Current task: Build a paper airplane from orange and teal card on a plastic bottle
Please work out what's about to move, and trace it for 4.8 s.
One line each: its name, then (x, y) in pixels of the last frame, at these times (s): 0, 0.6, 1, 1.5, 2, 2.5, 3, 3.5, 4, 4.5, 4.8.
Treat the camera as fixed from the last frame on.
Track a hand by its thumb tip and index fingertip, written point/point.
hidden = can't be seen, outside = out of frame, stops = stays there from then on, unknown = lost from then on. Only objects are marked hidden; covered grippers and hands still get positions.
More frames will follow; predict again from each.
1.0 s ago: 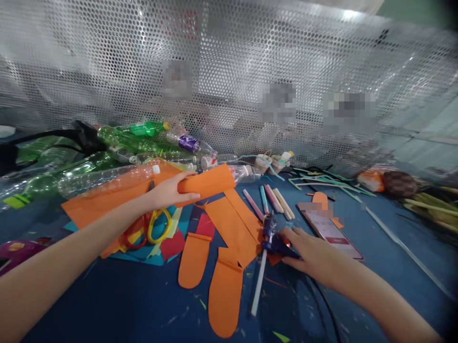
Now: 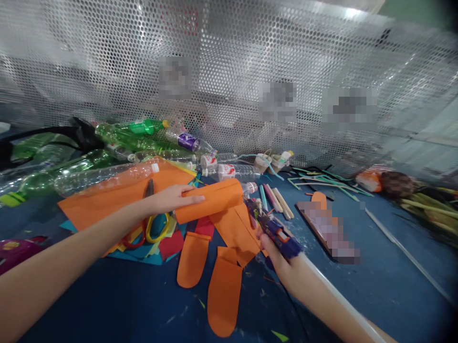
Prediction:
blue hot glue gun: (276, 233) (277, 232) (282, 229) (277, 232) (270, 233) (264, 233) (269, 235) (270, 232) (270, 232) (269, 233) (269, 236)
right hand: (261, 236)/(259, 230) (263, 233)/(261, 228) (266, 229)/(264, 220) (262, 233)/(260, 230) (255, 235)/(255, 225) (254, 236)/(246, 231) (257, 236)/(254, 246) (257, 234)/(253, 233) (257, 235)/(253, 224) stops

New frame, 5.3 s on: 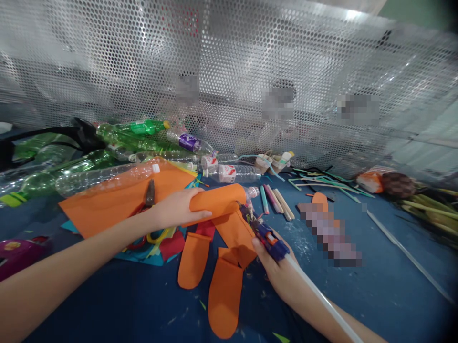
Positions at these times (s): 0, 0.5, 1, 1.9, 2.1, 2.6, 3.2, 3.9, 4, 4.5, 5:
blue hot glue gun: (268, 238) (271, 233) (266, 238) (261, 255) (258, 263) (258, 279) stops
rounded orange card wing: (225, 296) (225, 296) (225, 296) (225, 296) (225, 296) (225, 296) (224, 297) (224, 292) (223, 292) (234, 284) (248, 270)
left hand: (211, 212)/(206, 192) (212, 211)/(204, 192) (213, 213)/(206, 193) (205, 204)/(199, 185) (204, 204)/(199, 185) (203, 204)/(199, 183) (206, 207)/(201, 185) (206, 209)/(203, 188) stops
right hand: (254, 239)/(251, 230) (257, 234)/(252, 222) (253, 238)/(249, 229) (275, 273)/(263, 249) (278, 287)/(264, 261) (238, 268)/(236, 269) (242, 268)/(235, 275) (245, 269)/(230, 259) (247, 269)/(229, 258) (251, 261)/(233, 255) (248, 242)/(243, 237)

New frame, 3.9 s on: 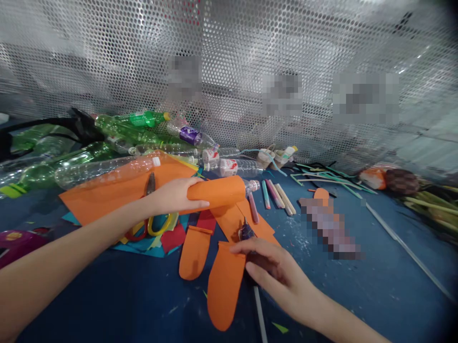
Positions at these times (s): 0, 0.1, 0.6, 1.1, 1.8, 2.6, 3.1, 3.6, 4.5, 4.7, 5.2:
plastic bottle wrapped in orange card: (218, 192) (218, 192) (221, 195) (221, 193) (233, 205) (235, 207) (237, 208) (238, 207) (229, 194) (235, 211) (229, 215)
rounded orange card wing: (225, 284) (225, 284) (235, 277) (249, 263) (260, 244) (262, 244) (264, 241) (264, 242) (283, 195) (289, 188) (236, 169)
left hand: (207, 203)/(204, 181) (208, 203)/(204, 181) (211, 206)/(206, 183) (209, 203)/(207, 183) (223, 220)/(218, 194) (223, 224)/(220, 194) (225, 227)/(221, 194) (225, 225)/(221, 194) (237, 229)/(212, 185) (230, 223)/(216, 195) (202, 172)/(197, 151)
right hand: (246, 262)/(231, 252) (249, 262)/(231, 251) (253, 254)/(234, 248) (250, 235)/(245, 231) (266, 218)/(274, 220) (268, 217)/(278, 222) (269, 217)/(277, 220) (267, 216)/(275, 220) (238, 266)/(250, 209) (235, 265)/(253, 210) (267, 235)/(254, 204)

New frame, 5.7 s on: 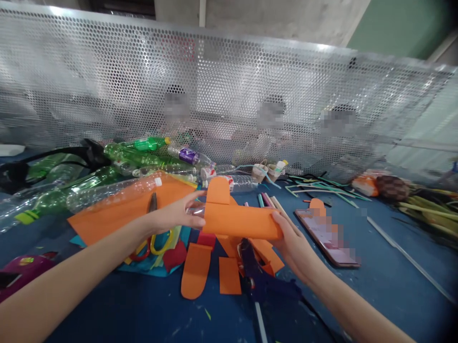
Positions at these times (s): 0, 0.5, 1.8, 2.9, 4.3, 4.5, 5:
plastic bottle wrapped in orange card: (236, 221) (223, 196) (221, 203) (220, 193) (233, 198) (233, 199) (233, 203)
blue hot glue gun: (254, 272) (254, 272) hidden (247, 251) (256, 253) (257, 253) (245, 261)
rounded orange card wing: (218, 191) (203, 180) (202, 187) (199, 187) (207, 197) stops
left hand: (203, 223)/(209, 192) (201, 207)/(205, 192) (202, 212)/(206, 197) (201, 199)/(201, 191) (213, 212)/(209, 205) stops
right hand: (273, 212)/(265, 206) (267, 218)/(267, 216) (213, 260)/(211, 258) (260, 273)/(254, 252) (250, 256)/(253, 258) (249, 256)/(252, 260) (243, 263)/(246, 267)

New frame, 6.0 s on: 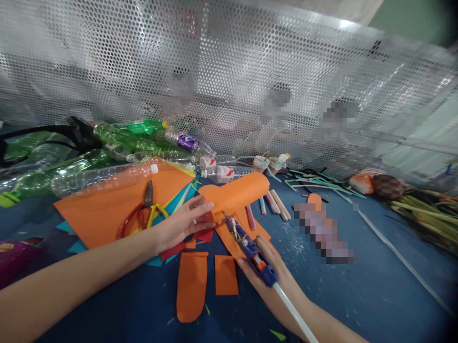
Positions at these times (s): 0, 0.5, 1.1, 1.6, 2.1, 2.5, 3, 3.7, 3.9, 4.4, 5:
plastic bottle wrapped in orange card: (235, 194) (235, 195) (228, 188) (226, 190) (226, 189) (228, 190) (227, 188) (226, 189) (227, 189) (227, 190) (230, 188)
blue hot glue gun: (253, 254) (247, 254) (253, 248) (240, 256) (245, 259) stops
rounded orange card wing: (192, 287) (192, 287) (192, 287) (192, 287) (195, 269) (232, 233) (226, 227) (201, 251) (200, 254) (198, 281) (223, 226)
left hand: (214, 204)/(209, 199) (214, 206)/(209, 200) (207, 196)/(205, 194) stops
right hand: (245, 254)/(248, 257) (242, 258)/(247, 261) (264, 266)/(258, 247) (244, 251)/(237, 249) (217, 257)/(213, 258) (232, 216)/(234, 217) (238, 226)/(238, 229) (208, 250)/(199, 232) (208, 247)/(200, 229) (214, 250)/(209, 250) (232, 207)/(244, 205)

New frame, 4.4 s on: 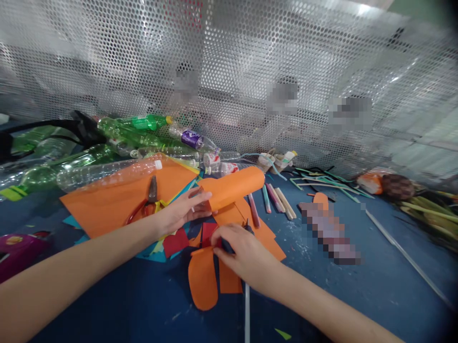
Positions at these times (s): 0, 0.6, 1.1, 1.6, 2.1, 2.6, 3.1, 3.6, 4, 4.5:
plastic bottle wrapped in orange card: (233, 188) (236, 186) (237, 188) (237, 188) (238, 187) (230, 178) (232, 183) stops
blue hot glue gun: (248, 230) (248, 230) (248, 230) (248, 230) (248, 230) (248, 230) (290, 260) (316, 264) (321, 264) (325, 267)
rounded orange card wing: (203, 278) (229, 225) (230, 224) (230, 224) (231, 224) (223, 208) (227, 214) stops
right hand: (218, 248)/(213, 248) (238, 206)/(250, 203) (239, 206)/(254, 204) (238, 206)/(253, 206) (236, 206)/(253, 206) (265, 265)/(270, 252) (315, 277)/(298, 259) (342, 280)/(324, 263) (353, 284)/(332, 264) (360, 284)/(335, 266)

